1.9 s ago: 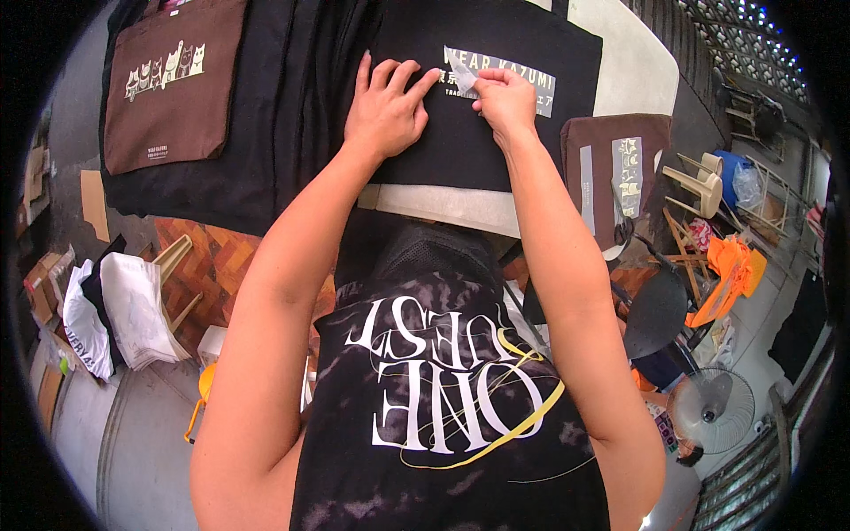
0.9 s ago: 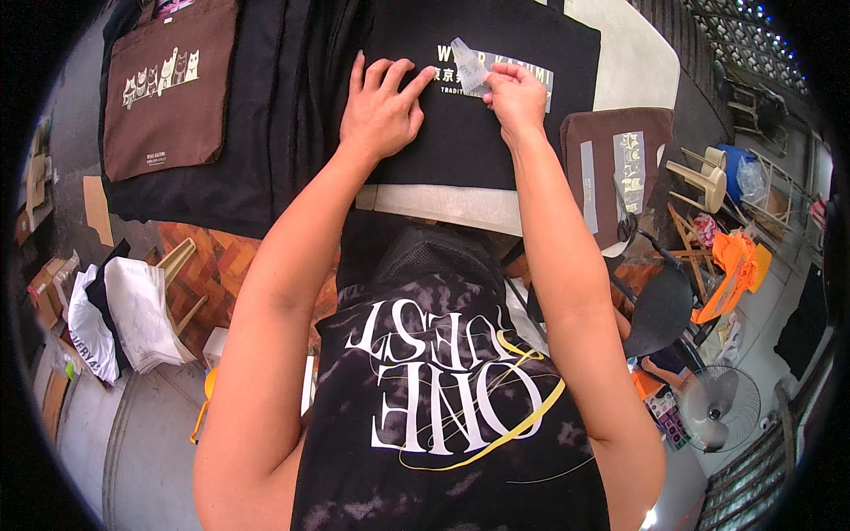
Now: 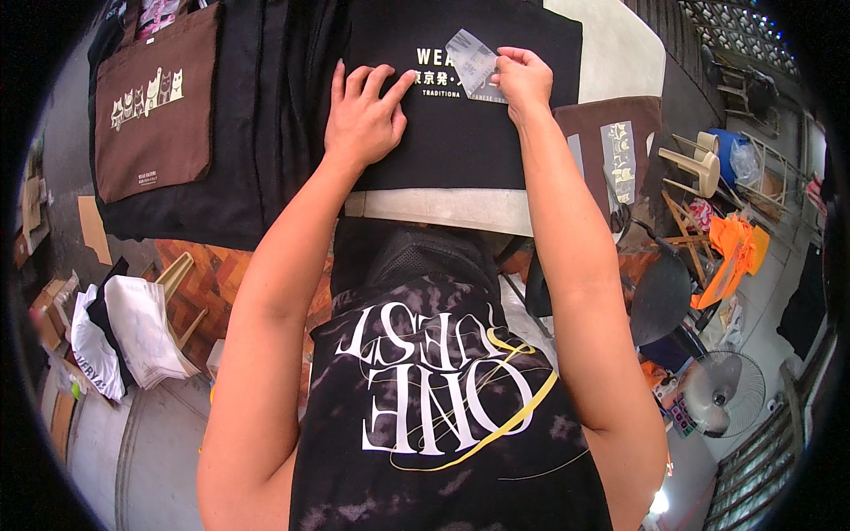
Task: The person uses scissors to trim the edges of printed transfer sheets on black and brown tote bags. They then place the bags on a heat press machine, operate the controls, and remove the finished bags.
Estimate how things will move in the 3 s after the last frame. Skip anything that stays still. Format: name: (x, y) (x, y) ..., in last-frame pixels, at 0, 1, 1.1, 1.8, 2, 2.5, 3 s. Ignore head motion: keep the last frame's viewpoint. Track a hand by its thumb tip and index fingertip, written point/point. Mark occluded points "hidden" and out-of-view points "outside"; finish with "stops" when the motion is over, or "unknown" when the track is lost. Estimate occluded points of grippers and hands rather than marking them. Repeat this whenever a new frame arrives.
black tote bag: (454, 109) (459, 94) (457, 92) (460, 93) (413, 104) (641, 459) outside
clear transfer film with lettering: (475, 64) (473, 76) (473, 76) (465, 83) (418, 106) hidden hidden
left hand: (395, 104)/(414, 73) (372, 138)/(337, 103) (368, 138)/(335, 109) (308, 98)/(329, 89) (212, 28)/outside outside/(678, 509) outside
right hand: (497, 59)/(498, 51) (563, 204)/(587, 196) (562, 202)/(585, 194) (551, 197)/(582, 189) (525, 197)/(547, 177) (551, 425)/(586, 415) outside

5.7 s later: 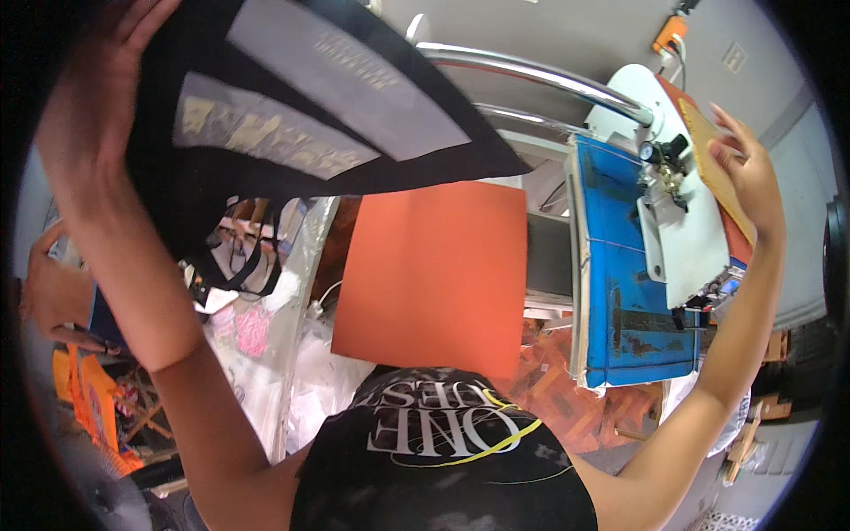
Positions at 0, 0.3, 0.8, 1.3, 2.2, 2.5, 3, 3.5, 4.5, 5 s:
black tote bag: (299, 113) (359, 128) (447, 178) (456, 250) (485, 225) (480, 173) (486, 204) (428, 261) (424, 312) (431, 315)
clear transfer film with lettering: hidden hidden (459, 142) (456, 235) hidden hidden hidden (432, 255) hidden hidden
yellow foam pad: (713, 170) (722, 164) (722, 164) (722, 164) (659, 208) (428, 242) (424, 214) stops
right hand: (708, 145)/(712, 109) (496, 112)/(495, 97) (597, 264)/(581, 224) (544, 307)/(532, 291) (763, 241)/(789, 202) (485, 231)/(477, 209) (516, 283)/(522, 267) (561, 299)/(547, 282) (445, 268)/(441, 259) (442, 262)/(430, 245)

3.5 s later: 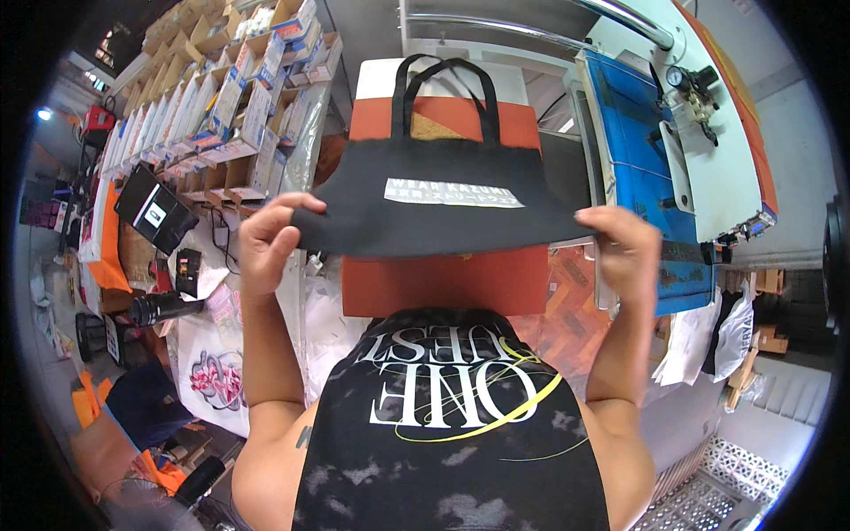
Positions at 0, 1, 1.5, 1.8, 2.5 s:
black tote bag: (449, 202) (436, 255) (443, 256) stops
left hand: (295, 234)/(310, 227) (402, 196)/(404, 184) (404, 194)/(407, 186) (405, 189)/(407, 181) (411, 180)/(407, 167)
right hand: (596, 233)/(584, 216) (452, 201)/(447, 191) (446, 194)/(431, 177) (444, 197)/(427, 184) (439, 196)/(432, 187)

